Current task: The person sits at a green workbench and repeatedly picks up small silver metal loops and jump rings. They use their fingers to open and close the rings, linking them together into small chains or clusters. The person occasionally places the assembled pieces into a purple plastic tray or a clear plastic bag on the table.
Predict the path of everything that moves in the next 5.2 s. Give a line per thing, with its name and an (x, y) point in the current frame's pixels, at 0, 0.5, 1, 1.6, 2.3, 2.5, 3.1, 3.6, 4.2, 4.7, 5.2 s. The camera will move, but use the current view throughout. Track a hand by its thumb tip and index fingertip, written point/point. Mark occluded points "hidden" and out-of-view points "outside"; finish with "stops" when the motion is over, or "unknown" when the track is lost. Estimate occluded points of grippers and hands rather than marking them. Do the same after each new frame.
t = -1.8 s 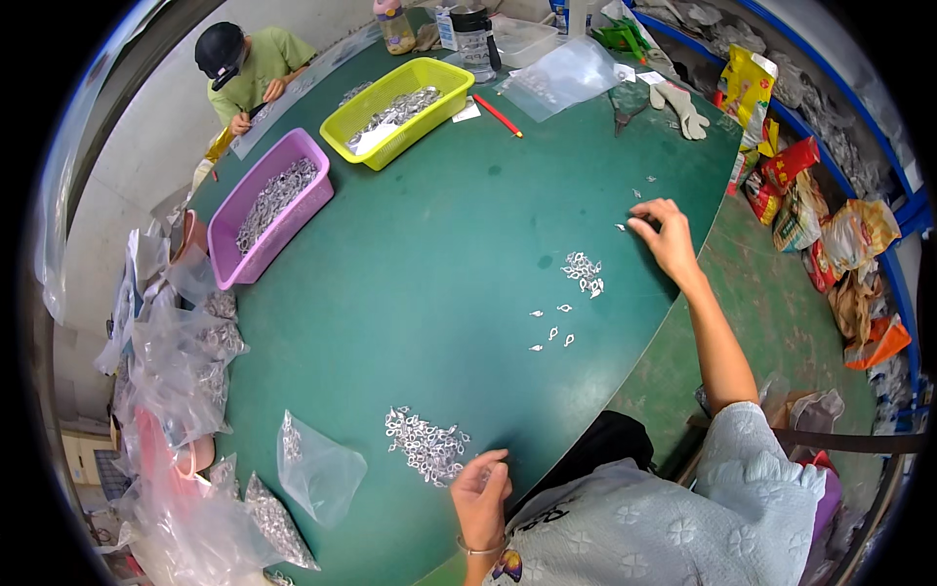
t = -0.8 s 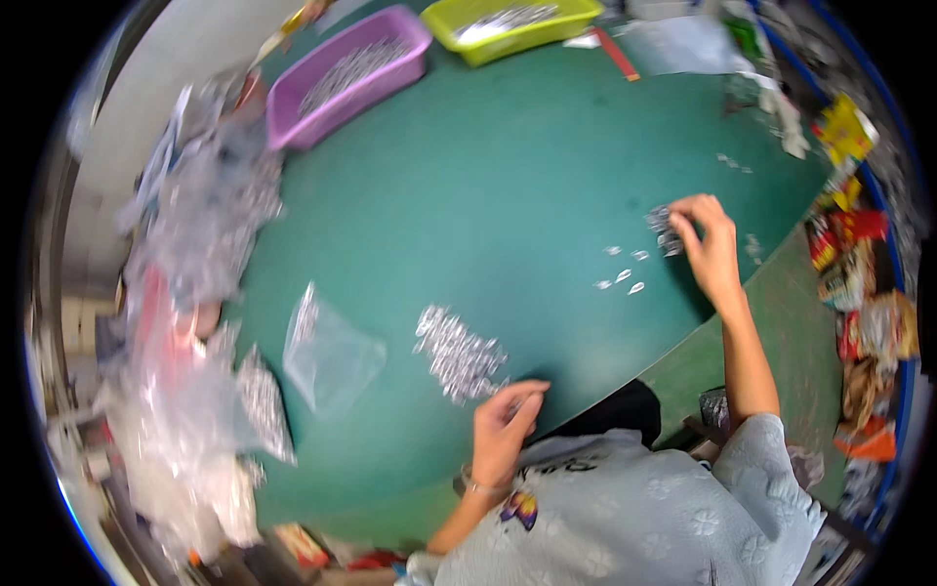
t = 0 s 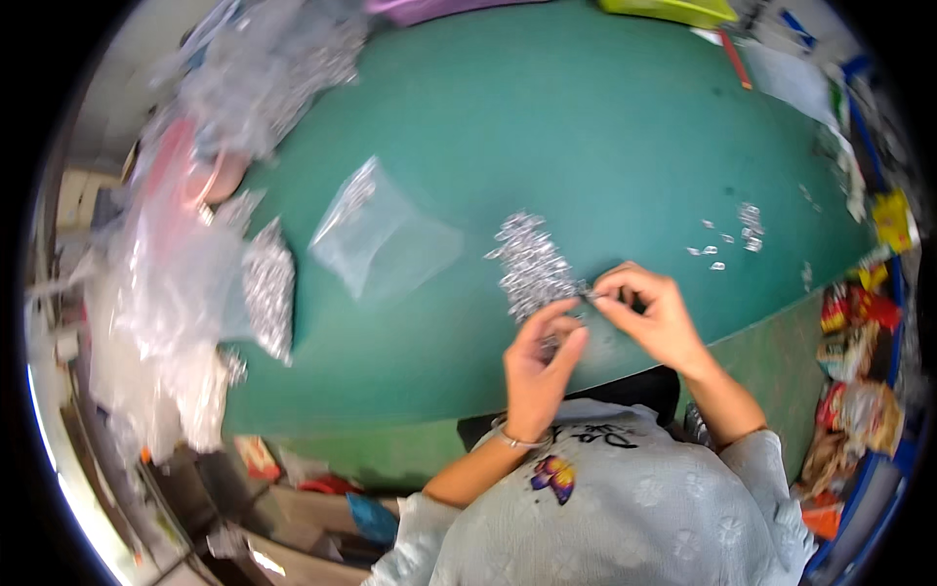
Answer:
small silver metal clasp: (589, 296) (817, 215) (786, 204) (693, 307) (696, 321) (696, 322) (693, 317) (690, 317) (681, 318) (675, 301) (681, 288)
left hand: (573, 336)/(566, 306) (559, 334)/(563, 322) (591, 328)/(596, 313) (682, 325)/(691, 294) (688, 334)/(695, 305) (682, 337)/(692, 309) (681, 325)/(687, 308) (679, 321)/(686, 317) (671, 323)/(681, 317) (667, 315)/(671, 301) (673, 301)/(676, 289)
right hand: (597, 305)/(598, 293) (809, 217)/(815, 207) (791, 207)/(785, 199) (704, 315)/(699, 299) (701, 321)/(704, 308) (702, 322)/(704, 308) (701, 318)/(702, 307) (698, 317)/(690, 308) (694, 315)/(683, 310) (685, 305)/(682, 292) (693, 292)/(686, 284)

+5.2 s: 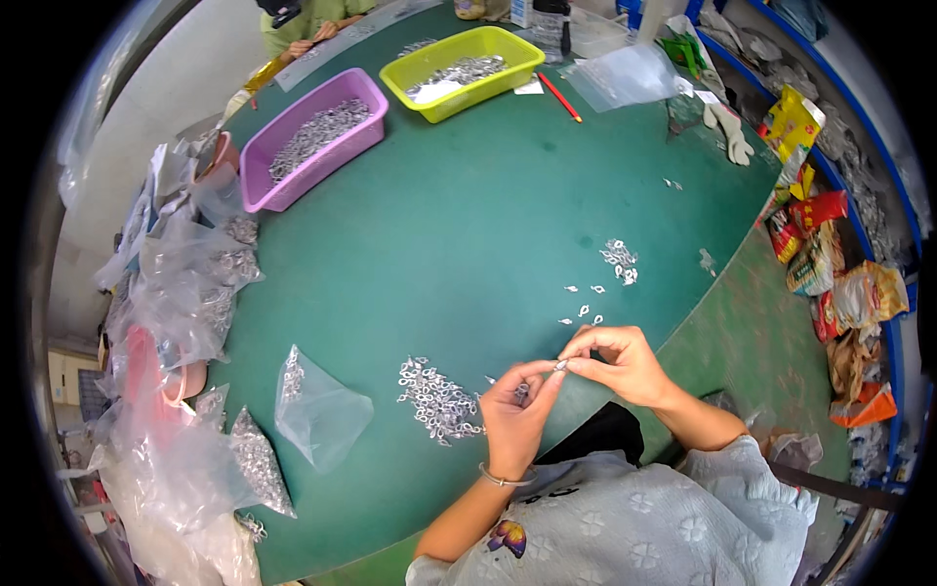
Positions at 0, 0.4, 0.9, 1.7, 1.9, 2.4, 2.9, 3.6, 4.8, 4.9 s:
small silver metal clasp: (561, 365) (557, 350) (487, 284) (394, 90) (386, 63) (369, 54) (364, 54) (360, 56) hidden hidden
left hand: (559, 378)/(557, 367) (552, 361)/(546, 347) (485, 308)/(478, 289) (444, 352)/(439, 339) (446, 351)/(438, 337) (449, 352)/(436, 336) (450, 354)/(440, 339) (450, 354)/(439, 338) (378, 390)/(381, 365) (389, 401)/(393, 377)
right hand: (572, 364)/(564, 359) (565, 354)/(555, 344) (493, 287)/(485, 276) (394, 92)/(398, 91) (383, 65)/(390, 63) (368, 52)/(378, 50) (362, 55)/(368, 53) (356, 57)/(364, 56) (444, 361)/(433, 348) (441, 357)/(431, 345)

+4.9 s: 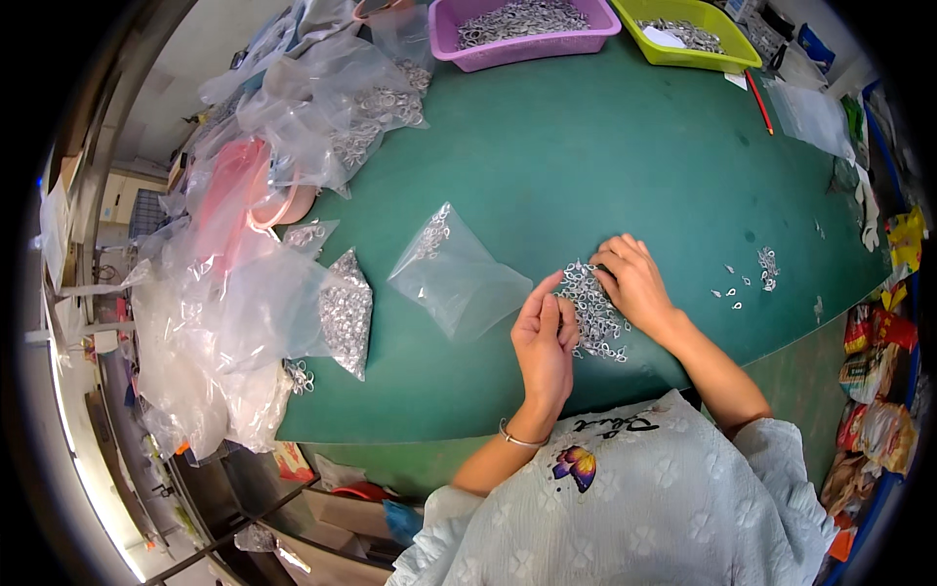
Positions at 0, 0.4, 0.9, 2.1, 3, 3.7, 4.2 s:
small silver metal clasp: hidden hidden (639, 331) (638, 310) (630, 366) (626, 342) (618, 330)
small silver metal clasp: (591, 268) (612, 329) (632, 362) (727, 286) stops
left hand: (551, 295)/(560, 274) (605, 339)/(604, 315) (624, 372)/(624, 358) (598, 355)/(599, 341) (624, 369)/(629, 357) (615, 342)/(621, 332) (607, 324)/(612, 317)
right hand: (599, 274)/(596, 259) (620, 336)/(614, 322) (634, 371)/(638, 359) (646, 321)/(649, 309) (639, 367)/(626, 368) (634, 343)/(622, 348) (625, 328)/(614, 333)

